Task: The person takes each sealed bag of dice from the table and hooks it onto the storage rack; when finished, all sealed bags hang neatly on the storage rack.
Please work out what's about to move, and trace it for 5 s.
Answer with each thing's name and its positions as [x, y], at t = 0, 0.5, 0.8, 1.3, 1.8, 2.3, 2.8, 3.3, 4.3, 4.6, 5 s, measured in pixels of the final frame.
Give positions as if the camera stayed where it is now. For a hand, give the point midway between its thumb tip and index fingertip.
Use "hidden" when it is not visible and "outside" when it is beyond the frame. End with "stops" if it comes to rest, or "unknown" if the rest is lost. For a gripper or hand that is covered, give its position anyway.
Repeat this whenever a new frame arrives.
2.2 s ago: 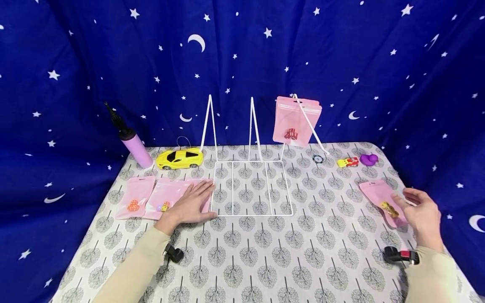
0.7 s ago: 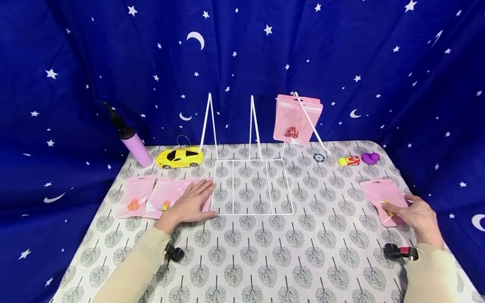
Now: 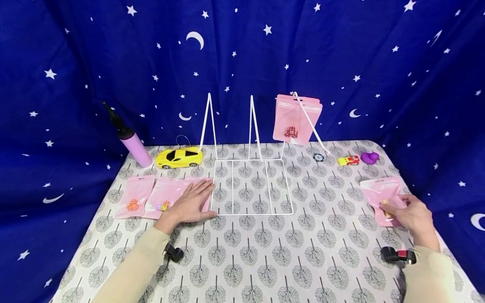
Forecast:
pink sealed bag of yellow dice: [384, 200] [384, 200] [383, 198] [374, 195] [354, 195] [336, 196] [315, 195] [297, 195] [272, 196] [270, 191] [268, 184]
right hand: [399, 201] [397, 201] [397, 202] [390, 198] [373, 199] [355, 199] [335, 198] [317, 198] [296, 200] [294, 195] [291, 190]

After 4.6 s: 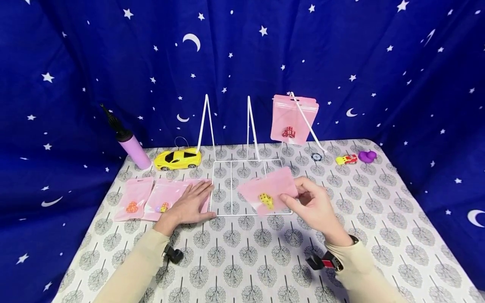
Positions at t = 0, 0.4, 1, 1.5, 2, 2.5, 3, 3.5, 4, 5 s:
pink sealed bag of yellow dice: [268, 191] [266, 183] [263, 179] [261, 175] [259, 168] [260, 156] [257, 150] [254, 144] [254, 138] [251, 129]
right hand: [292, 195] [289, 189] [285, 183] [282, 180] [278, 172] [279, 161] [274, 154] [271, 148] [271, 142] [269, 134]

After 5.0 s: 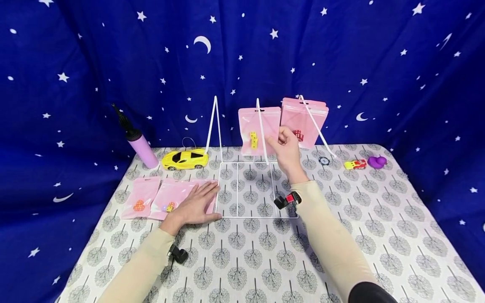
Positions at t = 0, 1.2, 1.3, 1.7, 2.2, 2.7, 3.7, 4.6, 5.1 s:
right hand: [277, 136] [279, 147] [280, 150] [285, 160] [291, 173] [294, 183] [301, 202] [303, 206] [303, 206]

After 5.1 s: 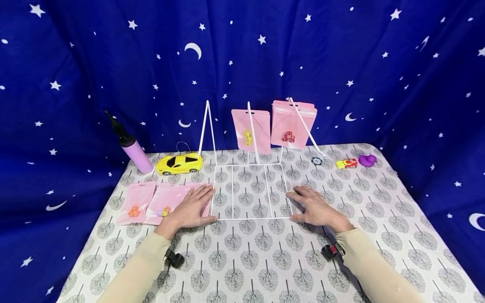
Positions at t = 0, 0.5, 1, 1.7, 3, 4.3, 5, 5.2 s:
pink sealed bag of yellow dice: [196, 194] [196, 194] [196, 194] [196, 194] [196, 194] [197, 204] stops

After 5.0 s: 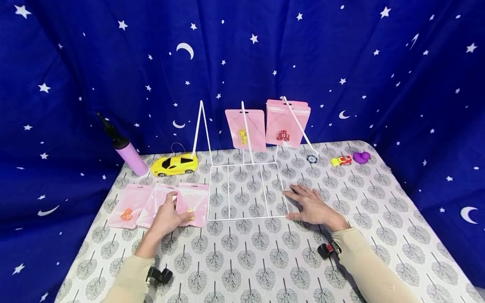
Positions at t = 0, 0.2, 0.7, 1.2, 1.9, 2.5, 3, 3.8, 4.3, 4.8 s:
pink sealed bag of yellow dice: [192, 205] [192, 205] [192, 203] [195, 202] [214, 204] [227, 206] [236, 205] [248, 199] [252, 192] [252, 186]
left hand: [192, 203] [192, 203] [197, 210] [202, 212] [219, 213] [232, 216] [241, 215] [253, 208] [257, 202] [260, 198]

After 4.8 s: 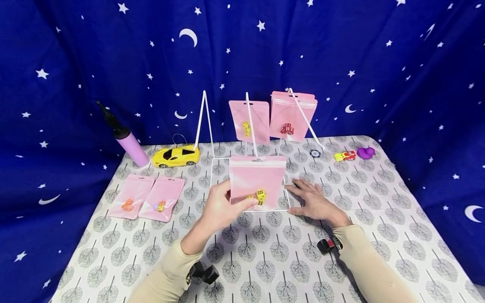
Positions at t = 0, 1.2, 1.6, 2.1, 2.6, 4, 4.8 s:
pink sealed bag of yellow dice: [257, 182] [255, 167] [253, 157] [251, 149] [251, 141] [250, 131] [248, 131]
left hand: [263, 193] [262, 178] [258, 169] [257, 160] [258, 150] [257, 140] [255, 145]

